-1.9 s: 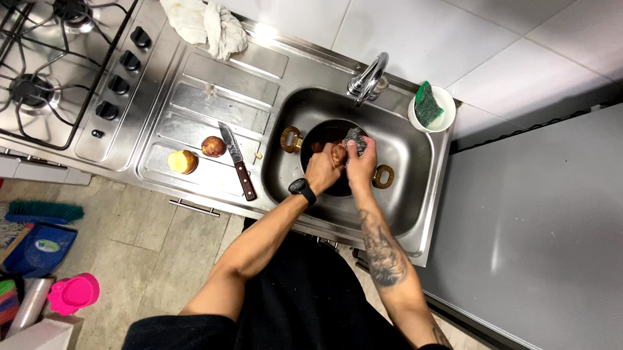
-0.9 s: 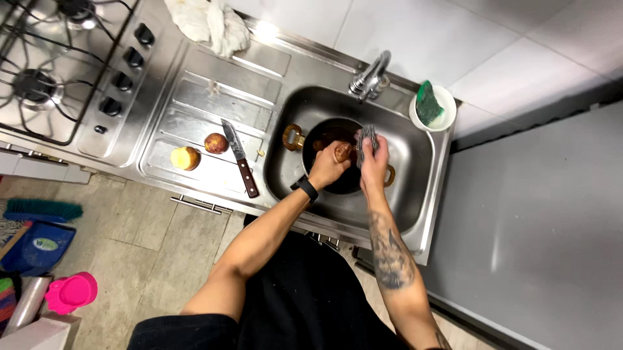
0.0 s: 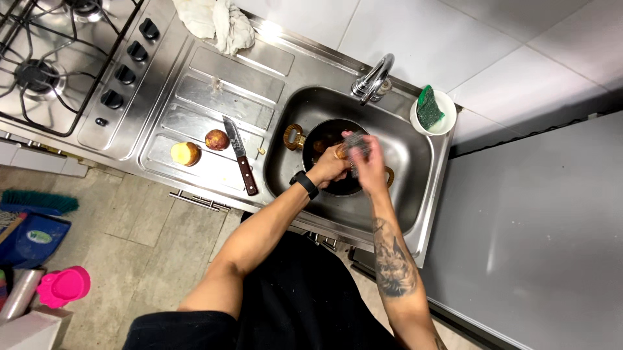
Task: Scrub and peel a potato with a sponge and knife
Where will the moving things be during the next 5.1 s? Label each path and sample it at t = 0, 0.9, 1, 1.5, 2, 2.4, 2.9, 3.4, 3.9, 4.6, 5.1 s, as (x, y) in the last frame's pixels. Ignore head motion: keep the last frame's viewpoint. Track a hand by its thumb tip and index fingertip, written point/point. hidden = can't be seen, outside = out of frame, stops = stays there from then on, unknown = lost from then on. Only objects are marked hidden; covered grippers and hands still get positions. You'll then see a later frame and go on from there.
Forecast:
large yellow-brown potato: (342, 153) (341, 156) (342, 154) (335, 150) (289, 132) (270, 139) (294, 134) (316, 152) (316, 151) (309, 135) (313, 138)
steel wool scourer: (356, 146) (357, 141) (363, 139) (359, 153) (341, 166) stops
kitchen knife with wooden handle: (239, 155) (239, 155) (239, 155) (239, 155) (239, 155) (277, 149) (355, 138) (334, 148) (334, 148) (386, 146) (391, 146)
left hand: (355, 163)/(354, 156) (354, 166)/(352, 160) (353, 166)/(351, 159) (338, 142)/(346, 143) (268, 109)/(312, 124) (256, 110)/(280, 124) (290, 110)/(305, 120) (313, 120)/(324, 137) (317, 121)/(323, 139) (302, 108)/(319, 120) (306, 109)/(317, 127)
right hand: (347, 145)/(354, 136) (345, 143)/(352, 134) (344, 138)/(353, 131) (350, 152)/(357, 148) (294, 153)/(297, 146) (273, 166)/(277, 160) (365, 170)/(358, 157) (314, 169)/(336, 149) (314, 170)/(339, 154) (393, 165)/(405, 144) (397, 163)/(408, 144)

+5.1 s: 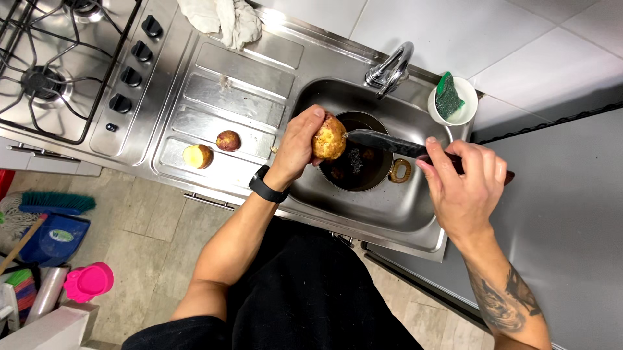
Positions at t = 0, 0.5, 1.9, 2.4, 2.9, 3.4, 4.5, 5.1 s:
kitchen knife with wooden handle: (419, 151) (425, 152) (417, 143) (415, 152) (423, 137) (417, 145) (420, 154) (427, 151)
left hand: (321, 108)/(334, 125) (328, 113)/(325, 138) (328, 112)/(327, 127) (329, 121)/(330, 126) (326, 117)/(333, 117) (310, 109)/(327, 105) (325, 121)/(333, 118) (336, 123)/(337, 115)
right hand: (419, 162)/(431, 141) (433, 141)/(429, 143) (420, 150)/(437, 151) (417, 144)/(439, 158) (425, 135)/(421, 127) (426, 138)/(423, 166) (419, 165)/(431, 152) (432, 155)/(427, 149)

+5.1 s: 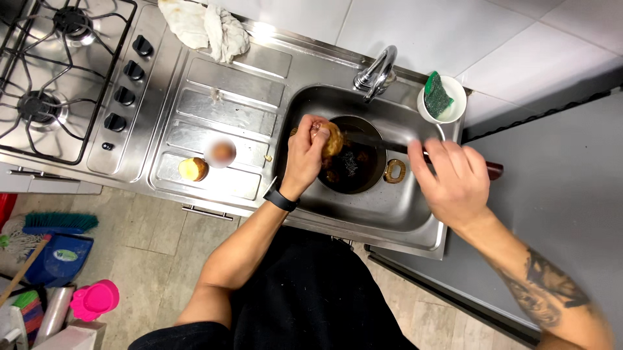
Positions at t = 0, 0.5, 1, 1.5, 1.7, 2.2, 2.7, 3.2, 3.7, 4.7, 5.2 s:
large yellow-brown potato: (329, 139) (328, 134) (331, 138) (331, 137) (329, 136) (308, 144) (313, 149) (343, 143) (339, 144) (342, 135) (347, 133)
kitchen knife with wooden handle: (409, 151) (410, 140) (408, 152) (408, 152) (398, 169) (353, 170) (385, 152) (406, 159) (416, 175) (392, 168) (398, 171)
left hand: (325, 129)/(326, 121) (329, 130)/(329, 122) (332, 132)/(331, 123) (330, 130)/(331, 120) (331, 134)/(331, 122) (300, 117)/(308, 135) (297, 118)/(320, 134) (336, 158)/(344, 147) (340, 149)/(336, 139) (332, 121)/(342, 122) (341, 120)/(347, 119)
right hand: (419, 153)/(414, 148) (414, 139)/(417, 136) (410, 158)/(426, 162) (411, 155)/(420, 147) (405, 163)/(407, 188) (351, 179)/(352, 173) (383, 166)/(387, 155) (403, 171)/(406, 164) (411, 184)/(410, 179) (397, 172)/(391, 149) (400, 178)/(388, 163)

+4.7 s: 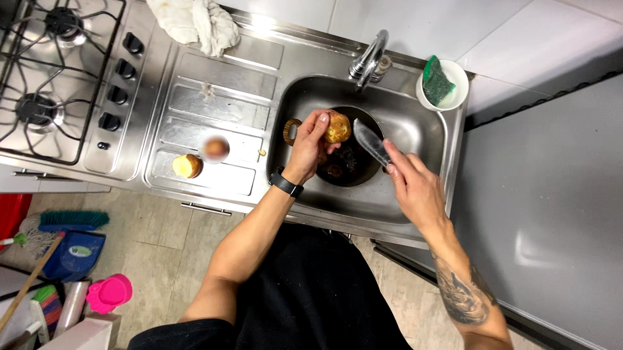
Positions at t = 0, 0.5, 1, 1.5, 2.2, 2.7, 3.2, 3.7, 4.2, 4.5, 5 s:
large yellow-brown potato: (336, 128) (340, 126) (340, 124) (339, 126) (337, 129) (335, 133) (334, 139) (334, 140) (335, 142) (336, 138) (331, 137)
kitchen knife with wooden handle: (386, 161) (393, 165) (389, 167) (375, 169) (372, 178) (369, 179) (379, 177) (381, 173) (382, 174) (377, 180) (374, 184)
left hand: (324, 115)/(335, 115) (333, 113)/(340, 112) (334, 110)/(340, 110) (326, 116)/(335, 112) (323, 132)/(339, 112) (328, 143)/(337, 119) (326, 141)/(341, 123) (327, 141)/(343, 127) (329, 140)/(345, 128) (332, 141)/(345, 125) (329, 147)/(336, 124)
right hand: (391, 166)/(385, 142) (395, 171)/(382, 156) (387, 169)/(375, 149) (373, 170)/(367, 148) (373, 180)/(370, 153) (370, 184)/(366, 160) (381, 185)/(369, 163) (384, 184)/(371, 163) (385, 185)/(372, 163) (380, 184)/(369, 161) (376, 185)/(365, 165)

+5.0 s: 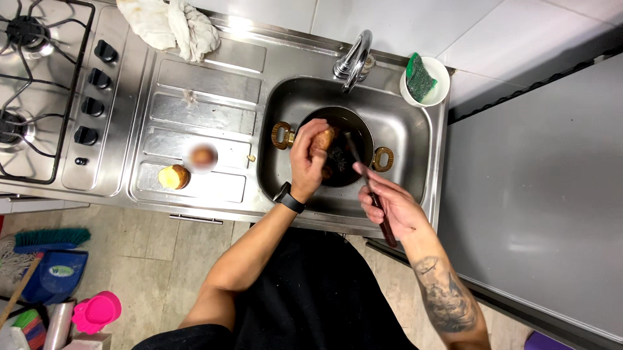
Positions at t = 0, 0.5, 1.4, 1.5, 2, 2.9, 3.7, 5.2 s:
large yellow-brown potato: (323, 139) (322, 152) (333, 171) (333, 177) (329, 187) (328, 182) (332, 190) (336, 176)
kitchen knife with wooden handle: (368, 183) (379, 170) (365, 161) (366, 168) (353, 175) (355, 178) (357, 179) (362, 164)
left hand: (321, 149)/(327, 125) (300, 125)/(331, 139) (332, 148)/(343, 145) (334, 149)/(343, 152) (340, 161)/(348, 161) (339, 159)/(348, 160) (343, 165)/(349, 164) (334, 152)/(340, 153)
right hand: (370, 184)/(357, 165) (378, 169)/(369, 156) (341, 186)/(359, 155) (339, 199)/(361, 166) (331, 208)/(356, 172) (332, 204)/(362, 180) (333, 215)/(363, 181) (336, 201)/(367, 168)

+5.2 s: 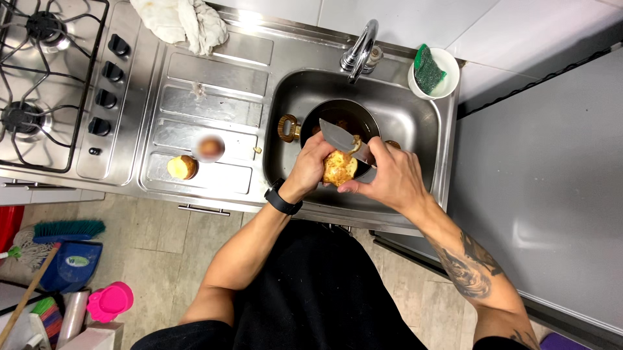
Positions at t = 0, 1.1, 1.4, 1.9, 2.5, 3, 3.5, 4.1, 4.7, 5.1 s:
large yellow-brown potato: (340, 167) (238, 156) (204, 150) (193, 140) (245, 131) (282, 156) (325, 141) (329, 138) (340, 141) (342, 151)
steel wool scourer: hidden (329, 152) (329, 152) hidden hidden (343, 140) (358, 127) (338, 140) (348, 117) (343, 128)
kitchen knife with wooden handle: (365, 154) (268, 115) (254, 103) (226, 111) stops
left hand: (337, 142)/(344, 144) (229, 144)/(239, 137) (216, 156)/(214, 135) (183, 125)/(223, 136) (234, 111)/(268, 122) (265, 136)/(298, 140) (313, 128)/(330, 130) (321, 127)/(330, 138) (327, 125)/(334, 142) (334, 138)/(339, 150)
right hand: (339, 190)/(370, 158) (264, 96)/(284, 130) (229, 112)/(260, 107) (187, 198)/(168, 149) (250, 95)/(286, 105) (340, 151)/(335, 142) (362, 131)/(361, 113) (338, 148)/(335, 142) (353, 110)/(351, 113) (342, 116)/(346, 123)

